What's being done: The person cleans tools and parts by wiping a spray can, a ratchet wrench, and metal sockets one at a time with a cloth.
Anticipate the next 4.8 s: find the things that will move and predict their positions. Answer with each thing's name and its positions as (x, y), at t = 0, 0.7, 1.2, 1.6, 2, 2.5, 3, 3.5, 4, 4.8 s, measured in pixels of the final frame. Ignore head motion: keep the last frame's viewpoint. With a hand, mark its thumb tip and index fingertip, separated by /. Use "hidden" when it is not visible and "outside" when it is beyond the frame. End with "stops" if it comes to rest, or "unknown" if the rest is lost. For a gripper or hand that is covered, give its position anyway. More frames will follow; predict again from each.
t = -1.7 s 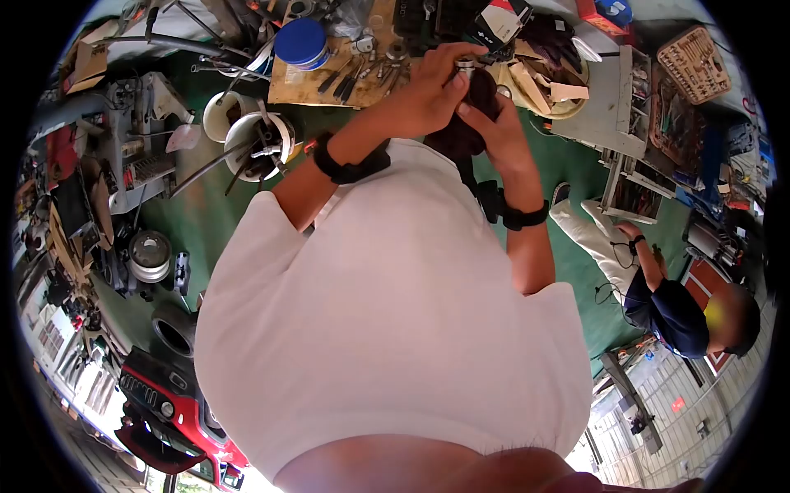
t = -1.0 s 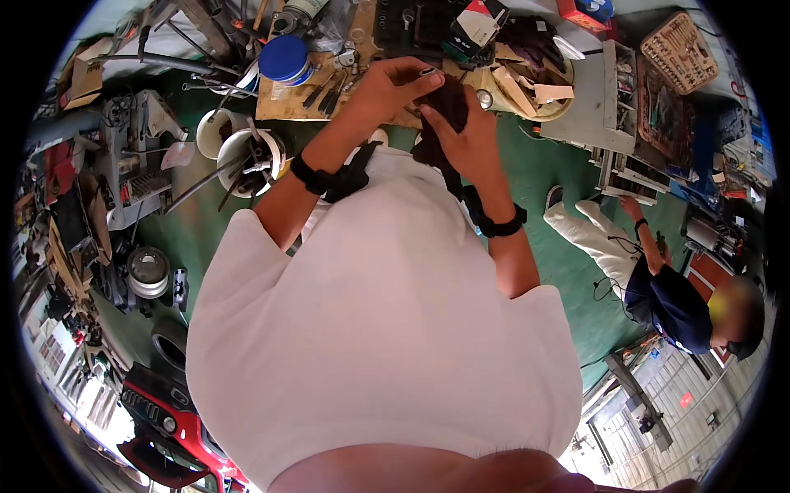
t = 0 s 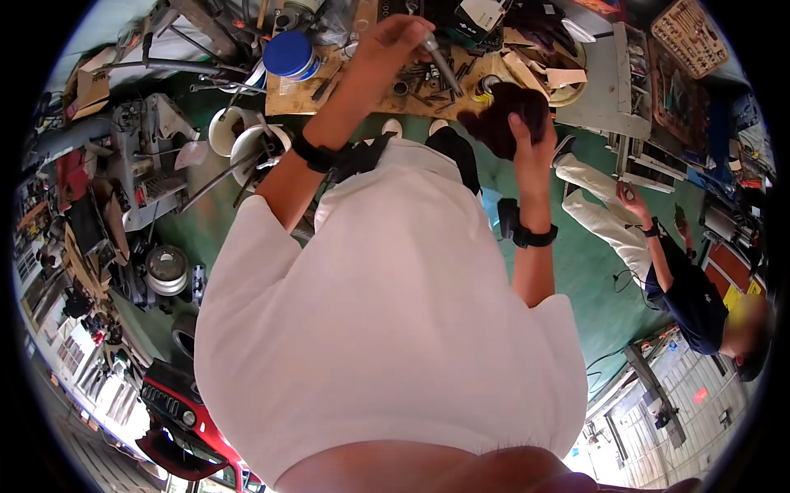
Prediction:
dark maroon cloth: (506, 117) (488, 134) (484, 115) (513, 147) (513, 132) (510, 129) (513, 118) (509, 122) (472, 117) (483, 109)
silver ratchet wrench: (439, 62) (472, 103) (485, 102) (495, 101) (486, 90) (484, 94) (486, 72) (479, 78) (460, 58) (453, 78)
left hand: (415, 30)/(428, 29) (466, 95)/(479, 88) (471, 81)/(468, 82) (476, 87)/(491, 79) (471, 83)/(499, 67) (481, 81)/(469, 81) (491, 77)/(486, 77) (483, 84)/(491, 72) (466, 73)/(466, 60) (460, 93)/(464, 78)
right hand: (509, 114)/(522, 99) (490, 129)/(487, 96) (473, 127)/(498, 97) (526, 122)/(501, 115) (508, 121)/(506, 96) (497, 127)/(500, 92) (494, 119)/(509, 90) (498, 114)/(498, 97) (466, 139)/(480, 100) (465, 123)/(490, 87)

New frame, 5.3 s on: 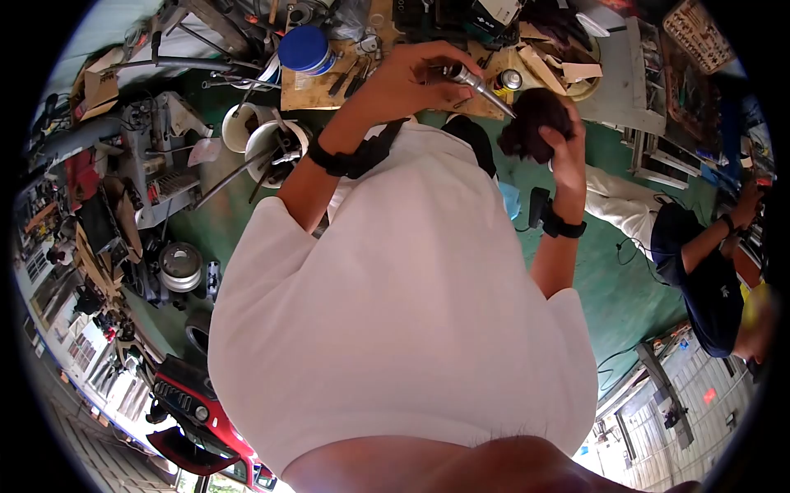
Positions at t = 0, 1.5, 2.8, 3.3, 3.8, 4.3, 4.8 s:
dark maroon cloth: (535, 123) (525, 102) (498, 94) (483, 76) (506, 75) (524, 102) (525, 95)
silver ratchet wrench: (483, 91) (486, 83) (466, 43) (461, 35) (479, 34) (488, 57) (533, 57)
left hand: (465, 95)/(478, 74) (476, 93)/(485, 70) (469, 33)/(463, 17) (476, 34)/(461, 18) (491, 44)/(476, 32) (500, 54)/(477, 44) (529, 86)/(533, 63)
right hand: (534, 129)/(540, 95) (517, 115)/(527, 80) (486, 101)/(493, 70) (474, 84)/(486, 51) (481, 85)/(515, 46) (513, 108)/(539, 77) (493, 93)/(533, 64)

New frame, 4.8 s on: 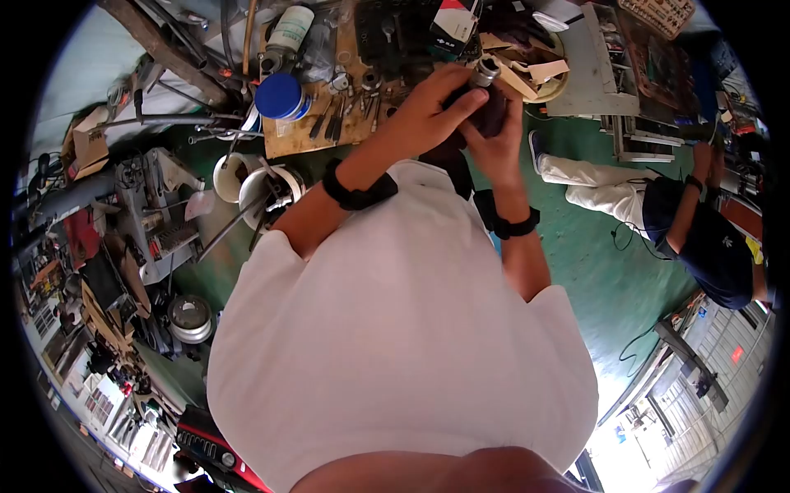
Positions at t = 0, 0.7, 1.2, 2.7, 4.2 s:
dark maroon cloth: (484, 113) (465, 112) (478, 143) (492, 116) (475, 100)
silver ratchet wrench: (484, 75) (435, 115) (430, 114) (442, 97) hidden
left hand: (485, 105)/(486, 82) (446, 131)/(441, 117) (431, 141)/(419, 107) (452, 116)/(449, 105) (484, 109)/(475, 91)
right hand: (454, 117)/(487, 81) (452, 128)/(460, 91) (485, 150)/(488, 123) (481, 105)/(476, 79) (487, 104)/(483, 81)

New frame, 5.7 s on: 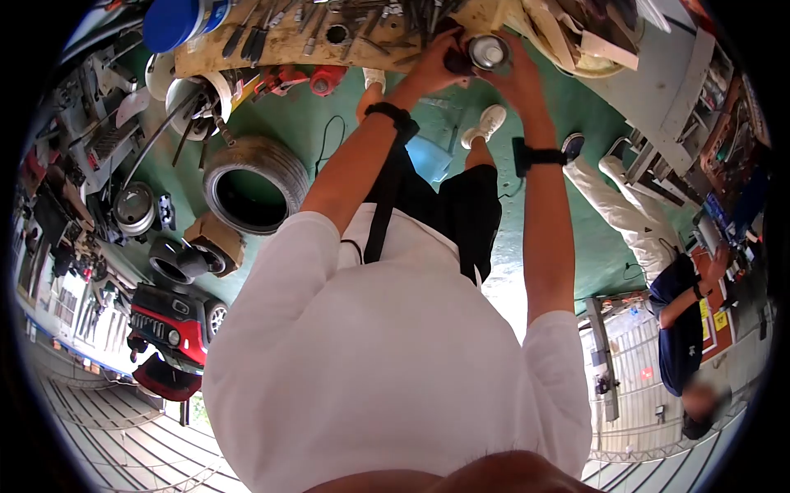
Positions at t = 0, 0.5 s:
dark maroon cloth: (458, 59) (503, 123)
yellow spray can with silver top: (488, 53) (541, 112)
left hand: (469, 75)/(461, 51) (508, 136)/(512, 108)
right hand: (480, 66)/(496, 37) (525, 120)/(550, 101)

